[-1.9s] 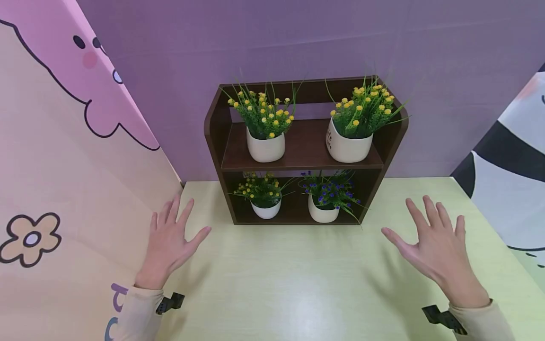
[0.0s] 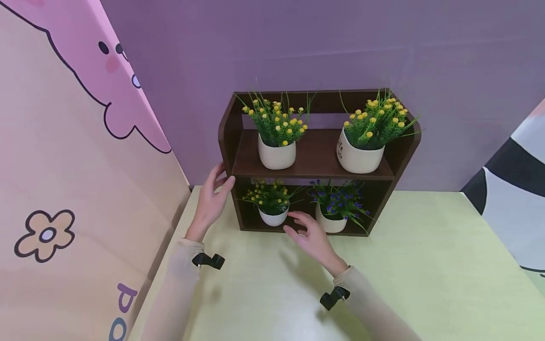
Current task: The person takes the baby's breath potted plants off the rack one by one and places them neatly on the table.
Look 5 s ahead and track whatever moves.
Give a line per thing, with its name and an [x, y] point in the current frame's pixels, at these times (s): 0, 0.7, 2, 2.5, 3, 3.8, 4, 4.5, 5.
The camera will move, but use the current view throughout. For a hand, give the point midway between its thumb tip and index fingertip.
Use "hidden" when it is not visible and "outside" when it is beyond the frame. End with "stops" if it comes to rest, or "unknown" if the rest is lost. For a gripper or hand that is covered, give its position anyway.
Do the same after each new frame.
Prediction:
small white pot with yellow flowers: [272, 206] [272, 206] [272, 210] [270, 221] [265, 237] [261, 254] stops
right hand: [297, 219] [291, 213] [290, 219] [289, 231] [285, 245] [282, 261] stops

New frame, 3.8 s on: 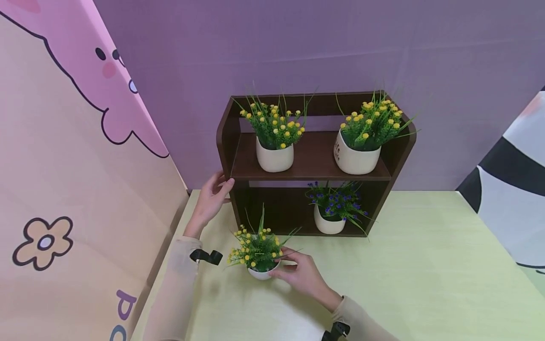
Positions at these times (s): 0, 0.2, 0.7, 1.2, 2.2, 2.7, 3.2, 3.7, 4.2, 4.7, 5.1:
right hand: [282, 263] [284, 265] [284, 265] [284, 265] [294, 251] [305, 241] [323, 231] [338, 224] [343, 222] [346, 218] [346, 218]

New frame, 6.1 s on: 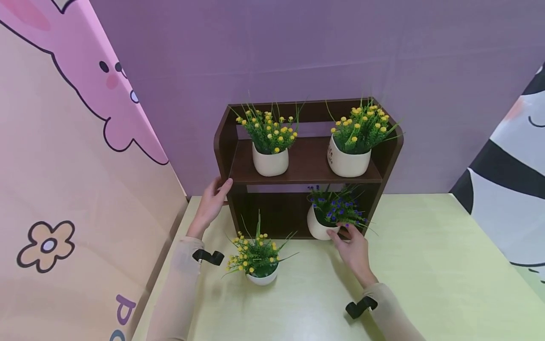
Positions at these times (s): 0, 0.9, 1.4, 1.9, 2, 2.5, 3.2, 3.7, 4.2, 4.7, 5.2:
white pot with purple flowers: [328, 216] [318, 230] [313, 242] [313, 251] [312, 253] [310, 257] stops
right hand: [340, 227] [333, 241] [328, 253] [328, 263] [327, 266] [326, 268] [331, 265] [341, 256] [341, 218] [334, 198] [323, 180]

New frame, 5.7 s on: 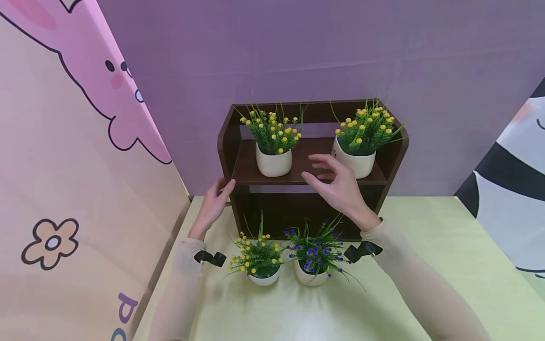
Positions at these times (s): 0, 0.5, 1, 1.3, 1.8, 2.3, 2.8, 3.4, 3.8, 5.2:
tall white pot with yellow flowers: [273, 147] [273, 147] [273, 147] [274, 146] [273, 146] [273, 147] [272, 147] [276, 146] [278, 148] [290, 164]
right hand: [315, 167] [301, 159] [294, 158] [292, 157] [287, 152] [286, 153] [285, 154] [290, 153] [292, 154] [307, 172]

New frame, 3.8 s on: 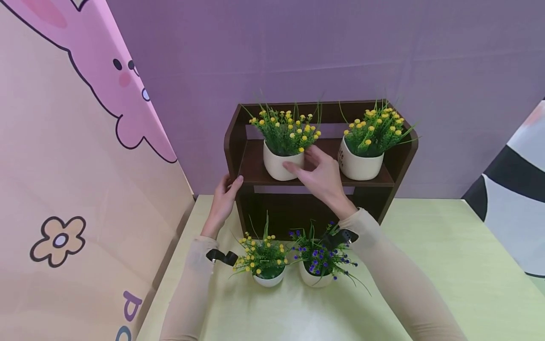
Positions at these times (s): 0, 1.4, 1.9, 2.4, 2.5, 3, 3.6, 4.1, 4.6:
tall white pot with yellow flowers: [284, 149] [297, 164] [303, 173] [309, 184] [310, 187] [320, 194] [342, 199] [360, 203] [371, 212]
right hand: [299, 155] [314, 173] [321, 180] [331, 193] [331, 195] [341, 204] [361, 210] [375, 212] [385, 219]

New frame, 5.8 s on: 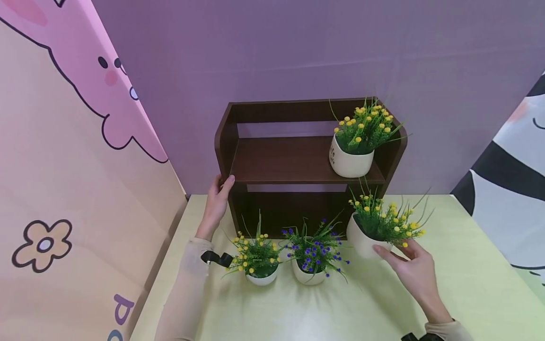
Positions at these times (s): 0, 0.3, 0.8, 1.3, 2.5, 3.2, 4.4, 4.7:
tall white pot with yellow flowers: [375, 230] [373, 236] [371, 244] [370, 250] [361, 258] stops
right hand: [387, 239] [384, 242] [383, 250] [380, 255] [370, 265] [370, 264] [380, 260] [381, 253]

